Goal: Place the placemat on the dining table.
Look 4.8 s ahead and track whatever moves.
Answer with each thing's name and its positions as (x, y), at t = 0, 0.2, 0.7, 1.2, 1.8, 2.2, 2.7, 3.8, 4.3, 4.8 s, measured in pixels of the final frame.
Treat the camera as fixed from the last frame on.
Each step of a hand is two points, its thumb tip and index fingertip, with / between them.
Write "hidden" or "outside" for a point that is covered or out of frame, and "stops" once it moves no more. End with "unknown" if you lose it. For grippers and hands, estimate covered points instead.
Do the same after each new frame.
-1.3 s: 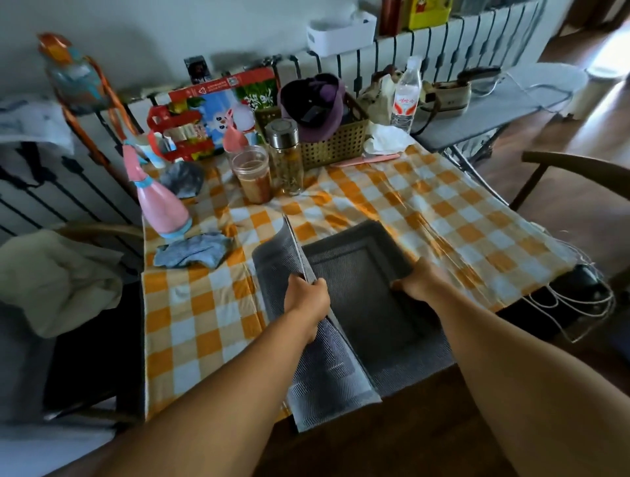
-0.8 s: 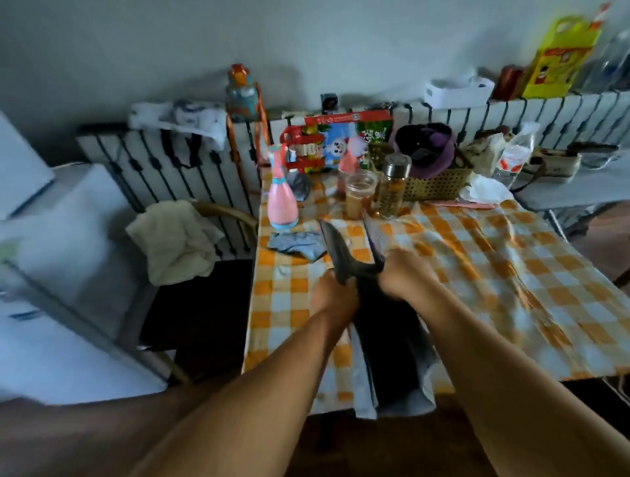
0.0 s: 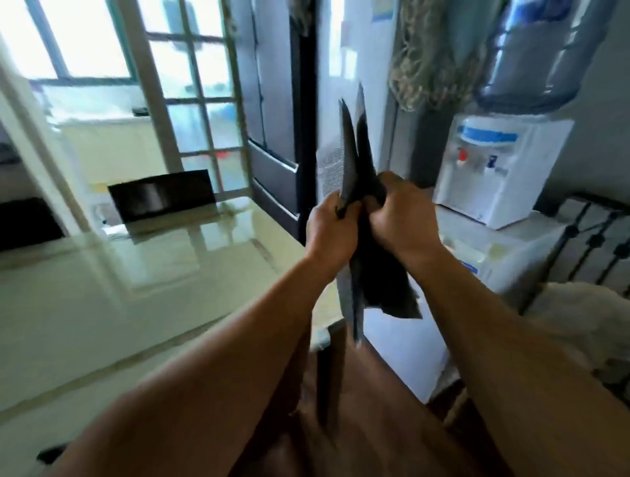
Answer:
dark gray woven placemat: (362, 236) (271, 226) (219, 311) (219, 327) (205, 281) (197, 257) (192, 247) stops
dark gray woven placemat: hidden hidden hidden hidden (206, 297) (206, 297) (206, 297) (33, 361) outside outside
left hand: (356, 206)/(358, 207) (240, 190)/(245, 188) (145, 266)/(133, 258) (208, 317)/(192, 299) (194, 283)/(187, 267) (186, 266)/(182, 257) (192, 259)/(185, 249) (34, 373)/(28, 354) outside outside
right hand: (368, 193)/(374, 186) (249, 174)/(253, 170) (234, 246)/(241, 243) (227, 314)/(217, 290) (202, 281)/(199, 270) (193, 257)/(196, 247) (194, 252)/(194, 242) (45, 382)/(29, 359) outside outside

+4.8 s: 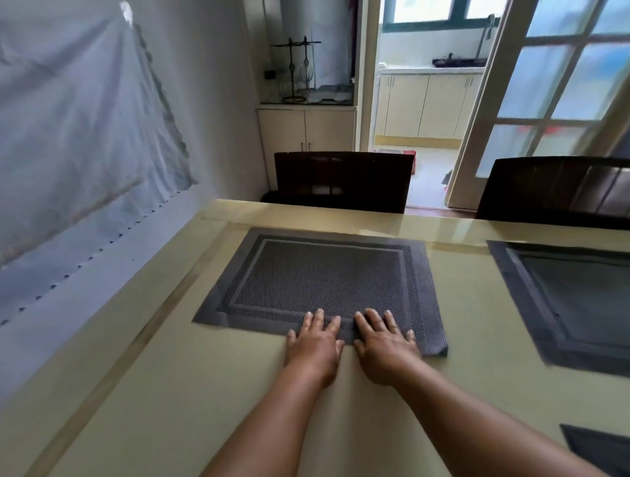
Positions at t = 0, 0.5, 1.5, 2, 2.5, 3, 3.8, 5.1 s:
dark gray woven placemat: (602, 449) (602, 449) outside outside outside outside outside outside
left hand: (341, 336)/(337, 311) (348, 327)/(340, 299) outside outside outside outside outside unknown
right hand: (352, 333)/(355, 306) (355, 325)/(363, 293) outside outside outside outside outside unknown

